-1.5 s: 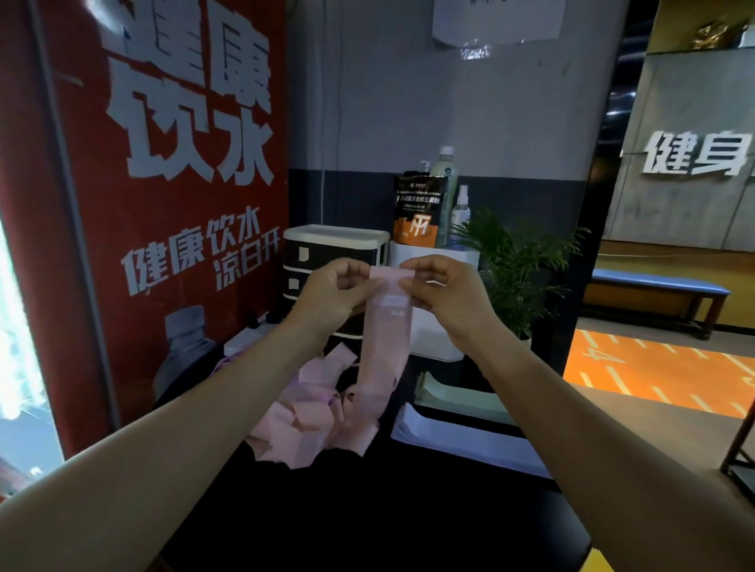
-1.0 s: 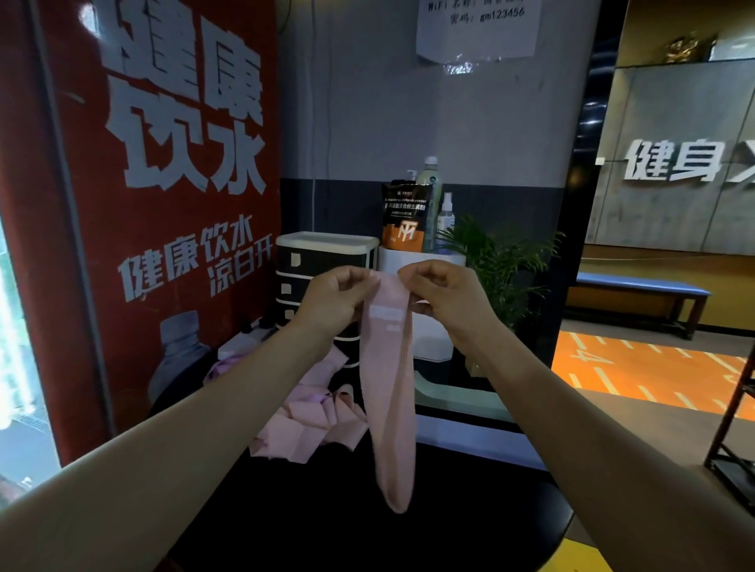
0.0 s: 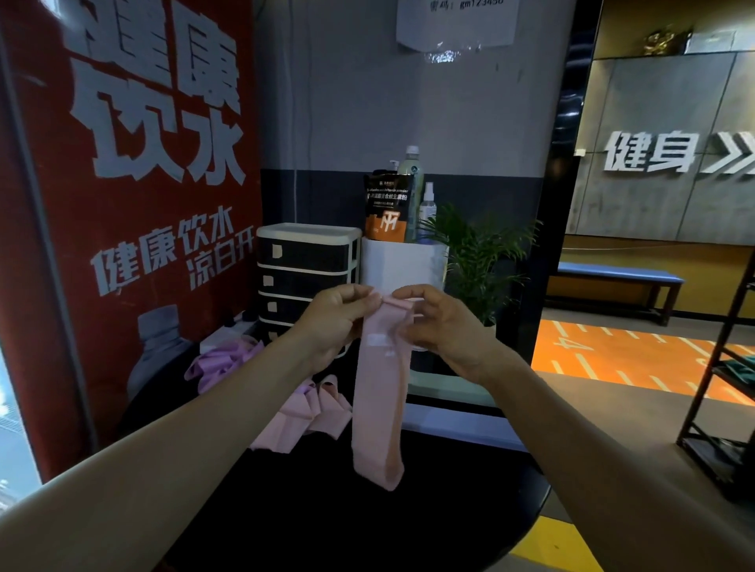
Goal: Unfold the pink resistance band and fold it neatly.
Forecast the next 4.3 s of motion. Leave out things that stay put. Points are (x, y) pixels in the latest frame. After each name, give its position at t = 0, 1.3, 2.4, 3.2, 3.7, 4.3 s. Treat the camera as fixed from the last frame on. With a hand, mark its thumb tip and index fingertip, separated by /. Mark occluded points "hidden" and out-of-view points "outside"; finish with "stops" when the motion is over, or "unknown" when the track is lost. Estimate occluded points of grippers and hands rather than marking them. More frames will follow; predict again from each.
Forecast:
pink resistance band: (381, 392) (385, 369) (407, 402) (424, 533) (422, 513) (424, 521)
left hand: (378, 298)/(387, 297) (385, 318)/(375, 313) (382, 421)/(370, 415) (324, 477)/(313, 468) (321, 440)/(314, 437) (369, 477)/(370, 449)
right hand: (399, 335)/(394, 301) (419, 304)/(410, 292) (489, 327)/(484, 331) (517, 468)/(518, 500) (521, 472)/(517, 492) (454, 473)/(456, 447)

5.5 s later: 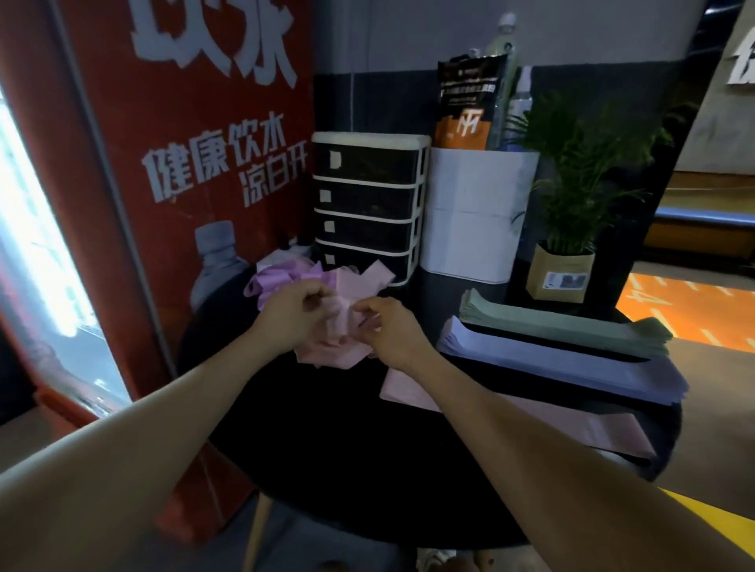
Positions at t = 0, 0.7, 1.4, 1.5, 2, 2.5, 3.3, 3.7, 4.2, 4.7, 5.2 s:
pink resistance band: (337, 321) (311, 261) (368, 258) (392, 273) (395, 308) (434, 304) (488, 371) (501, 406) (486, 405) (481, 404) (477, 402)
left hand: (335, 306)/(334, 302) (337, 158)/(337, 150) (373, 148)/(393, 158) (408, 169)/(431, 181) (443, 224)/(443, 212) (389, 337)/(385, 325) (375, 333)/(374, 334) (396, 361)/(384, 357) (397, 374)/(385, 370) (407, 385)/(391, 363) (405, 391)/(400, 370)
right hand: (354, 331)/(352, 311) (338, 172)/(339, 175) (390, 139)/(378, 136) (411, 146)/(396, 143) (447, 178)/(452, 186) (557, 241)/(550, 255) (639, 376)/(630, 390) (650, 405)/(641, 436) (607, 404)/(622, 392) (488, 414)/(483, 392) (489, 413)/(483, 396)

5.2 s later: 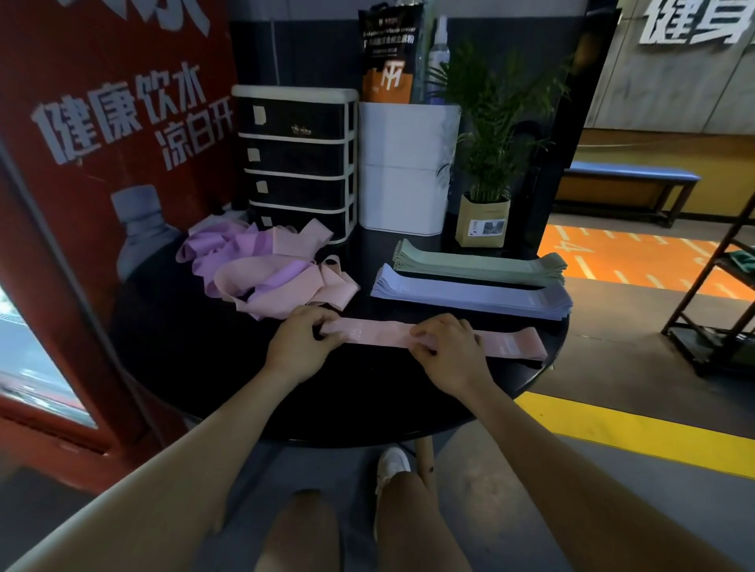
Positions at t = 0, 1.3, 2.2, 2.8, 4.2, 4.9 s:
pink resistance band: (407, 335) (431, 337) stops
pink resistance band: (316, 287) (305, 237) (317, 175) (364, 235) (262, 262) (311, 237)
pink resistance band: (245, 276) (224, 272) (263, 279) stops
bunch of purple resistance bands: (230, 250) (254, 263) (202, 250) stops
left hand: (341, 331)/(336, 314) (251, 224)/(255, 224) (299, 155)/(306, 169) (310, 208)/(317, 213) (302, 173)/(310, 186) (293, 213)/(300, 213)
right hand: (414, 340)/(410, 328) (348, 200)/(339, 205) (369, 125)/(364, 132) (385, 181)/(372, 184) (294, 185)/(288, 175) (372, 150)/(377, 154)

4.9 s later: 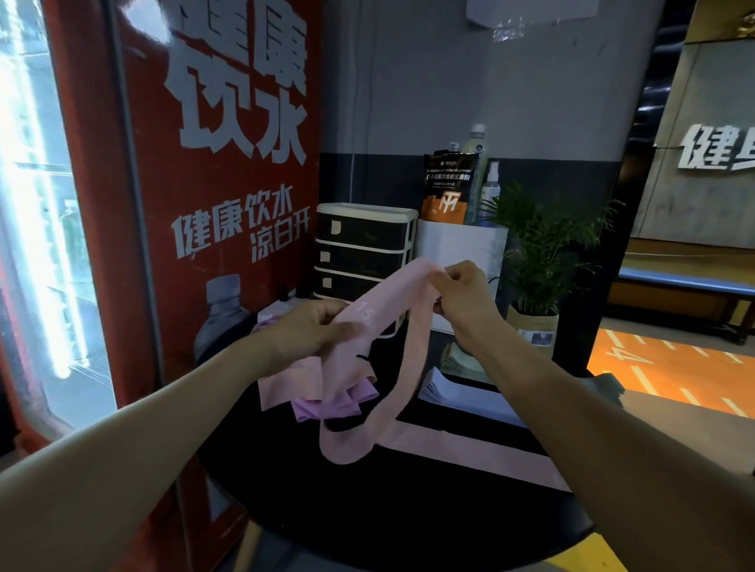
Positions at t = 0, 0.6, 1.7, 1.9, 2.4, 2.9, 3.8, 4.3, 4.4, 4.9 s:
pink resistance band: (377, 348) (382, 352) (402, 398) (391, 403) (386, 398) (413, 377) (426, 357) (470, 415) (477, 423) (489, 464)
left hand: (365, 325)/(370, 325) (347, 293)/(351, 309) (409, 319)/(412, 330) (404, 318)/(409, 322) (404, 287)/(409, 294) (435, 286)/(445, 293) (356, 280)/(358, 272) (363, 360)/(364, 354) (369, 378)/(372, 372) (374, 426)/(374, 420)
right hand: (436, 276)/(441, 282) (426, 280)/(438, 298) (419, 289)/(433, 301) (426, 293)/(430, 302) (403, 299)/(413, 307) (441, 270)/(446, 279) (465, 420)/(468, 421) (548, 435)/(565, 431) (568, 434)/(582, 431) (593, 453)/(588, 458)

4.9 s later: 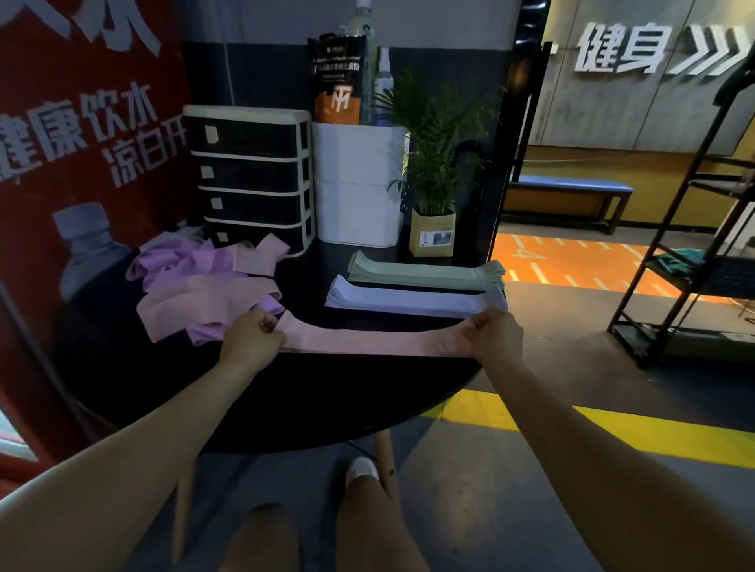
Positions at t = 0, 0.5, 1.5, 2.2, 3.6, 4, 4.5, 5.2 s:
pink resistance band: (375, 342) (366, 341) (355, 341) (377, 338) stops
pink resistance band: (203, 302) (203, 302) (203, 302) (206, 281) (202, 158) (223, 141) (304, 151) (356, 272)
left hand: (278, 336)/(278, 330) (278, 336)/(273, 329) (287, 343)/(284, 316) (211, 319)/(216, 283) (221, 138)/(222, 147) (244, 117)/(235, 101) (293, 77)/(292, 66) (263, 247)/(263, 240)
right hand: (473, 323)/(470, 328) (362, 334)/(368, 312) (358, 345)/(358, 327) (260, 299)/(258, 286) (255, 146)/(243, 129) (249, 107)/(246, 113) (299, 155)/(306, 145) (438, 301)/(448, 304)

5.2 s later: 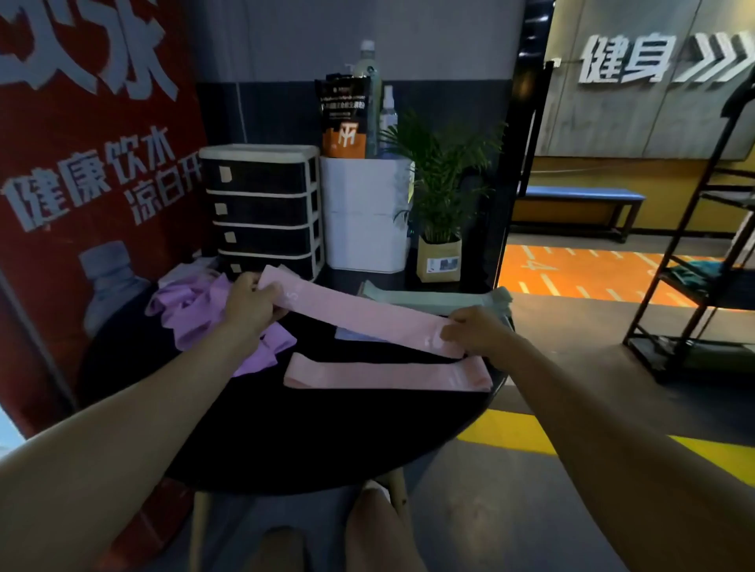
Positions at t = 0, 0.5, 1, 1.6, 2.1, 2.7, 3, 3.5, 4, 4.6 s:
pink resistance band: (363, 315) (388, 372) (379, 376) (369, 375) (365, 376) (367, 375) (371, 373) (321, 351) stops
pink resistance band: (272, 286) (272, 286) (272, 286) (272, 286) (272, 286) (272, 286) (272, 286) (271, 286) (256, 283) (260, 228)
bunch of purple resistance bands: (206, 313) (206, 313) (206, 313) (206, 313) (206, 313) (206, 313) (206, 313) (206, 313) (222, 303) (213, 264)
left hand: (275, 287)/(274, 278) (291, 347)/(288, 342) (295, 373)/(288, 363) (295, 360)/(289, 365) (287, 360)/(280, 354) (282, 360)/(290, 354) (286, 338)/(288, 336) (245, 299)/(249, 283) (230, 295)/(234, 291) (210, 230)/(223, 222)
right hand: (444, 334)/(454, 340) (483, 350)/(484, 357) (484, 359)/(481, 362) (361, 382)/(369, 356) (367, 380)/(370, 355) (368, 380)/(367, 359) (343, 358)/(344, 339) (284, 296)/(283, 282) (265, 290)/(263, 291) (263, 178)/(258, 179)

